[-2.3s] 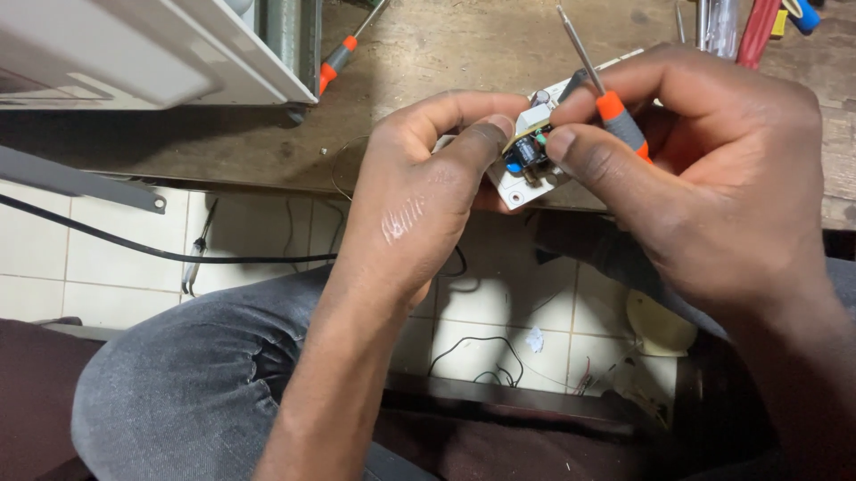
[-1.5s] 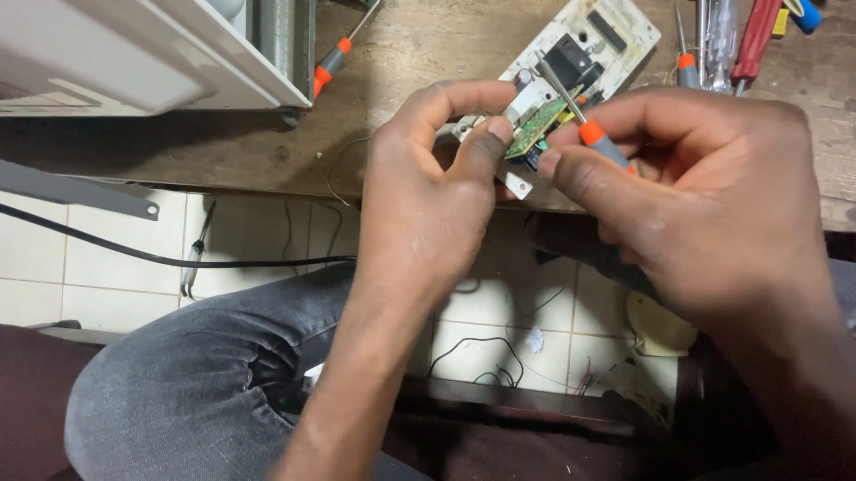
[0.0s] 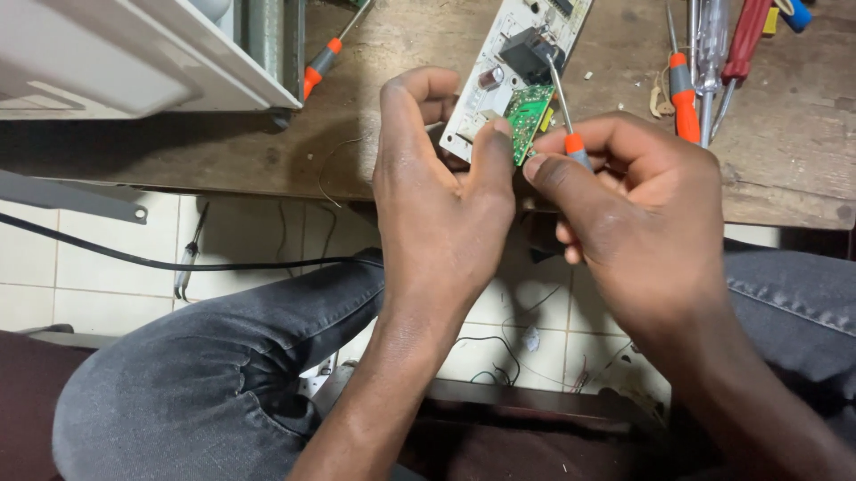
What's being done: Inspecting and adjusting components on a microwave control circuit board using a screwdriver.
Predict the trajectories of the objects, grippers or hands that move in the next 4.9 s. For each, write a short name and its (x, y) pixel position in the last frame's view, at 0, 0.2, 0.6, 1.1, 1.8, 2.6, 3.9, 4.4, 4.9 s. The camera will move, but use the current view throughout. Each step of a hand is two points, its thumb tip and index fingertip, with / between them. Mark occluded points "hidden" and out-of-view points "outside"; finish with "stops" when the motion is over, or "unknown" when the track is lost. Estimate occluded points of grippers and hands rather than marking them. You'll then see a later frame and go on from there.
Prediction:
white microwave control circuit board: (524, 56) (524, 58) (526, 63) (535, 64) (526, 61) (521, 64) (502, 46) (505, 48) (514, 52)
small orange and grey screwdriver: (574, 143) (576, 146) (595, 162) (607, 141) (601, 164) (694, 87) hidden (550, 149) (546, 141)
thin copper wire: hidden hidden hidden hidden (536, 167) (608, 127) hidden (490, 135) (495, 140)
left hand: (483, 128)/(458, 92) (483, 130)/(464, 96) (487, 133)/(478, 109) (493, 134)/(483, 108) (483, 131)/(476, 105) (473, 128)/(472, 104) (424, 95)/(425, 72) (425, 95)/(426, 72) (431, 96)/(433, 70)
right hand: (534, 158)/(534, 160) (536, 161)/(535, 166) (551, 165)/(550, 179) (554, 168)/(555, 183) (566, 168)/(563, 167) (662, 103)/(674, 136) unknown

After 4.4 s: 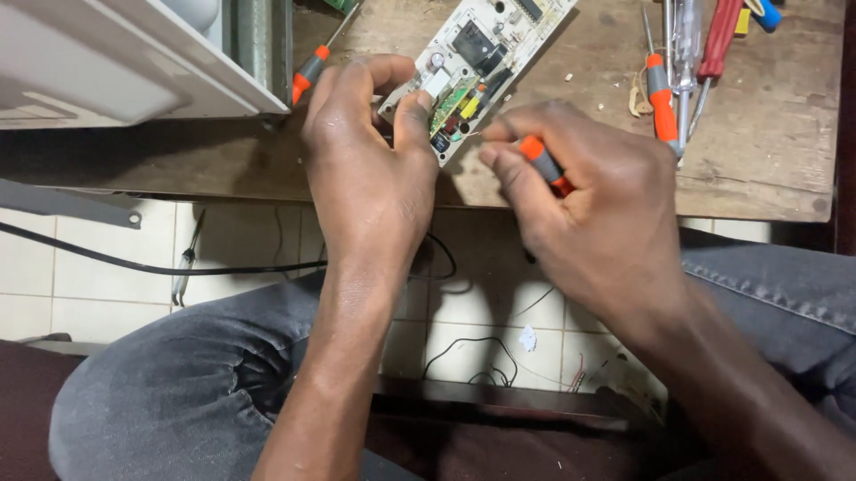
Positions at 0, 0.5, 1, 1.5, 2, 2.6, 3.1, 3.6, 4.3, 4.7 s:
white microwave control circuit board: (487, 51) (495, 54) (500, 55) (500, 54) (503, 53) (527, 76) (544, 87) (537, 103) (538, 115) (550, 109)
small orange and grey screwdriver: (531, 147) (528, 139) (538, 135) (594, 99) (562, 102) (725, 17) (729, 27) (733, 39) (631, 60) (722, 111)
thin copper wire: (473, 135) (479, 140) (488, 140) (492, 131) (497, 121) hidden hidden hidden (518, 99) (573, 40)
left hand: (411, 98)/(412, 75) (417, 98)/(418, 73) (423, 99)/(427, 74) (426, 96)/(439, 86) (472, 132)/(447, 123) (452, 136)/(454, 136) (454, 136)/(446, 137) (451, 140)/(446, 136) (457, 142)/(455, 135) (456, 141)/(456, 136)
right hand: (486, 145)/(490, 131) (487, 143)/(490, 124) (528, 147)/(525, 134) (561, 104)/(567, 107) (521, 127)/(523, 135) (653, 19)/(658, 41) unknown

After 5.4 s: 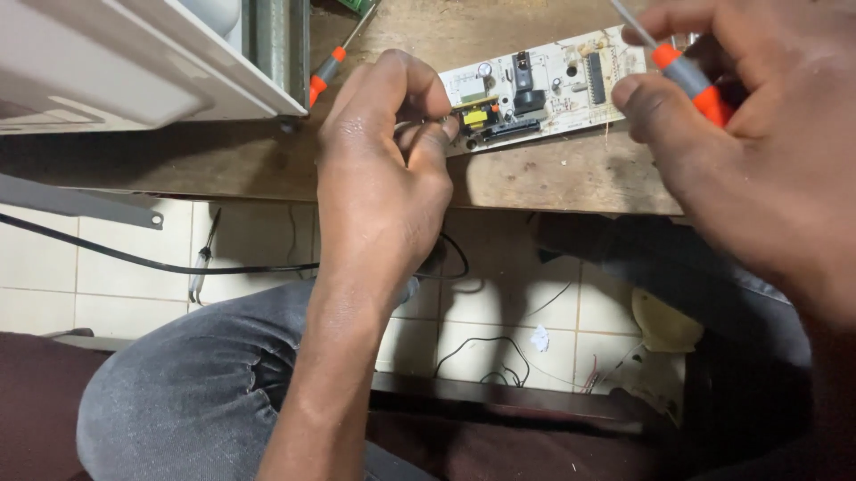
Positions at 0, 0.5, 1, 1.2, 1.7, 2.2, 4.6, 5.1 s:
small orange and grey screwdriver: (665, 56) (656, 93) (640, 112) (640, 111) (638, 113) (629, 110) hidden (581, 140)
left hand: (437, 129)/(439, 121) (443, 130)/(439, 121) (442, 127)/(435, 113) (442, 127)/(435, 110) (451, 125)/(440, 117) (453, 129)/(449, 109) (434, 54)/(442, 111) (498, 106)/(549, 137)
right hand: (628, 74)/(638, 39) (623, 104)/(635, 72) (611, 131)/(629, 85) (614, 134)/(628, 81) (622, 155)/(612, 110) (620, 139)/(612, 107) unknown

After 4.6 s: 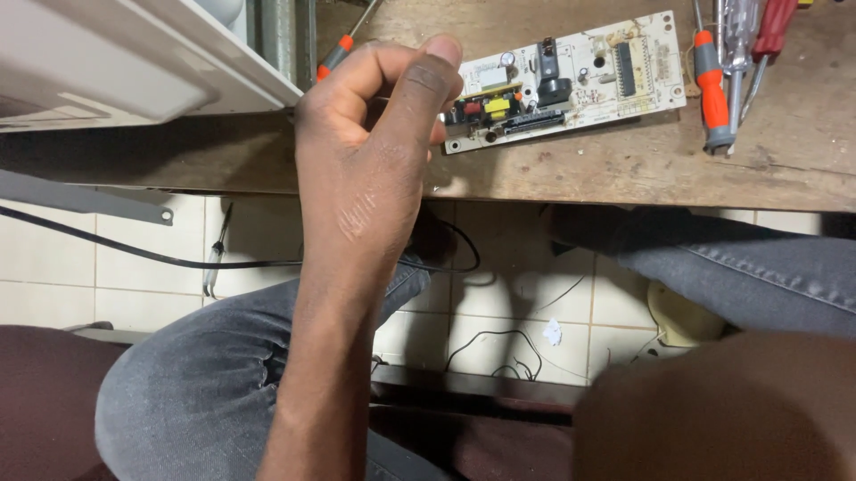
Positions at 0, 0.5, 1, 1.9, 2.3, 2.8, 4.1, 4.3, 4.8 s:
small orange and grey screwdriver: hidden (599, 136) (673, 67) (755, 14) (605, 116) (552, 150) hidden hidden (687, 27)
thin copper wire: hidden (531, 237) (561, 147) (573, 150) (496, 185) (477, 149) (551, 13) outside outside
left hand: (445, 49)/(453, 108) (516, 106)/(564, 133) (548, 191)/(575, 199) (540, 196)/(573, 207) (497, 164)/(554, 103) (470, 68)/(580, 72) (437, 144)/(456, 86) (445, 146)/(464, 101) (439, 124)/(459, 106)

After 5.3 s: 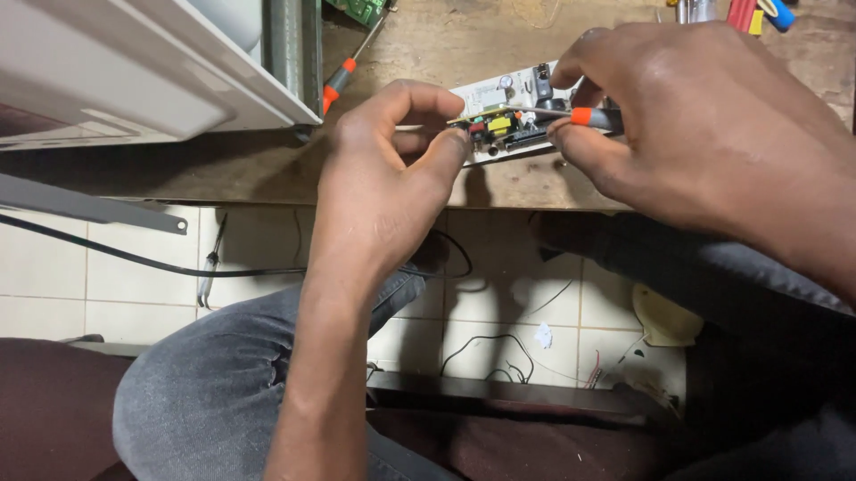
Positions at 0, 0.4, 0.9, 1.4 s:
left hand: (458, 138)/(465, 119) (474, 134)/(481, 140) (471, 142)/(461, 133) (464, 138)/(455, 130)

